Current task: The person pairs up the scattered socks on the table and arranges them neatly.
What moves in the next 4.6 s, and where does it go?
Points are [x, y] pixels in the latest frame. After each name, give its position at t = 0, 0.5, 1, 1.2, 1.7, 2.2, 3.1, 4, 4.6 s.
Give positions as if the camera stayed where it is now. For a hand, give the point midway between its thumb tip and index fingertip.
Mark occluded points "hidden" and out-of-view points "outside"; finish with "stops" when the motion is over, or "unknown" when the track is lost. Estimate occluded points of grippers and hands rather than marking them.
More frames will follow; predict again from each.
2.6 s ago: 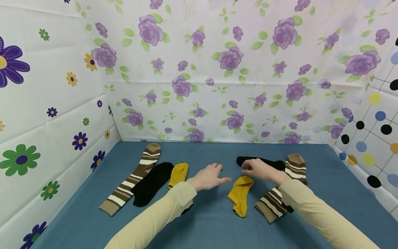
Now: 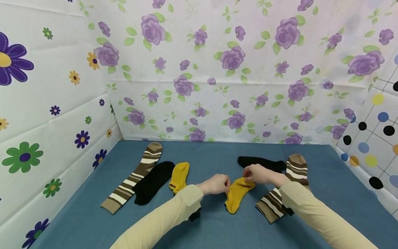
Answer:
yellow ankle sock: [236, 194] [232, 189] [230, 187] [229, 186] [229, 185] [228, 184] [224, 178] stops
left hand: [225, 187] [223, 179] [221, 176] [221, 176] [220, 176] [219, 177] [213, 171] stops
right hand: [240, 178] [238, 178] [237, 179] [235, 181] [236, 179] [237, 177] [234, 173] stops

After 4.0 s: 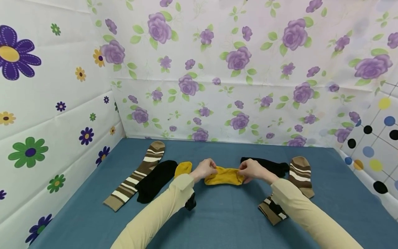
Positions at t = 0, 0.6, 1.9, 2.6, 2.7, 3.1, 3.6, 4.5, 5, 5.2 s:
left hand: [214, 169] [215, 170] [210, 168] [203, 164] [202, 164] [197, 163] [192, 163] [182, 171] [177, 172] [175, 174]
right hand: [234, 172] [235, 173] [233, 166] [232, 164] [232, 163] [231, 162] [229, 163] [219, 162] [208, 161] [204, 160]

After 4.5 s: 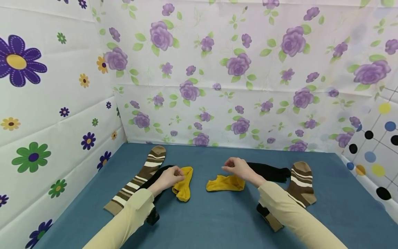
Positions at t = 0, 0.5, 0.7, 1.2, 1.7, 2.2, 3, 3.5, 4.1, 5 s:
left hand: [182, 175] [178, 176] [176, 179] [173, 185] [175, 185] [177, 185] [180, 184] [177, 183] [179, 186] [178, 181]
right hand: [220, 167] [209, 166] [205, 165] [201, 164] [198, 163] [194, 166] [195, 172] [197, 166] [193, 166] [197, 170]

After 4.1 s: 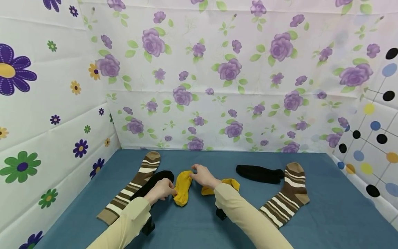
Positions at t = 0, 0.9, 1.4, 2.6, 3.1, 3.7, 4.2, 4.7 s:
yellow ankle sock: [182, 187] [182, 188] [183, 184] [193, 178] [198, 178] [204, 176] [208, 176] [210, 176]
left hand: [173, 191] [173, 186] [173, 179] [182, 171] [187, 171] [193, 168] [196, 170] [198, 171]
right hand: [188, 170] [192, 174] [194, 172] [205, 171] [210, 171] [216, 170] [221, 170] [223, 171]

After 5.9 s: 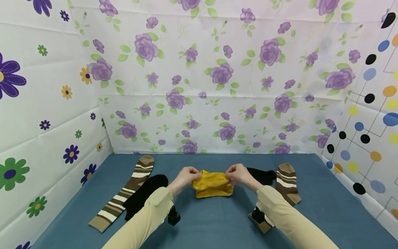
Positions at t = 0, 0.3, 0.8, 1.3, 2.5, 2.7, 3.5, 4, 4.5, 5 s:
yellow ankle sock: [211, 181] [211, 181] [212, 183] [213, 184] [214, 186] stops
left hand: [199, 174] [199, 176] [200, 178] [201, 179] [201, 179] [200, 178] [207, 184] [206, 186] [206, 187] [207, 190]
right hand: [222, 174] [223, 176] [224, 177] [225, 179] [225, 178] [223, 176] [215, 181] [217, 185] stops

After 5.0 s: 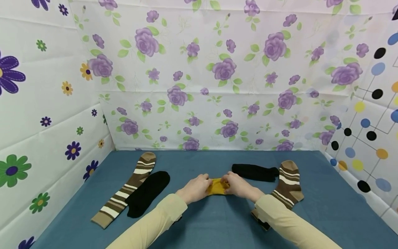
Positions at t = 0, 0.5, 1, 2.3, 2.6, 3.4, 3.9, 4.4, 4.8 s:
yellow ankle sock: [216, 192] [216, 192] [216, 188] [215, 178] [215, 176] [215, 172] [216, 170] stops
yellow ankle sock: [216, 185] [216, 185] [216, 181] [215, 172] [215, 170] [215, 166] [216, 164] stops
left hand: [209, 187] [208, 185] [208, 180] [207, 170] [207, 169] [207, 164] stops
right hand: [219, 185] [219, 184] [219, 181] [218, 171] [217, 170] [216, 165] stops

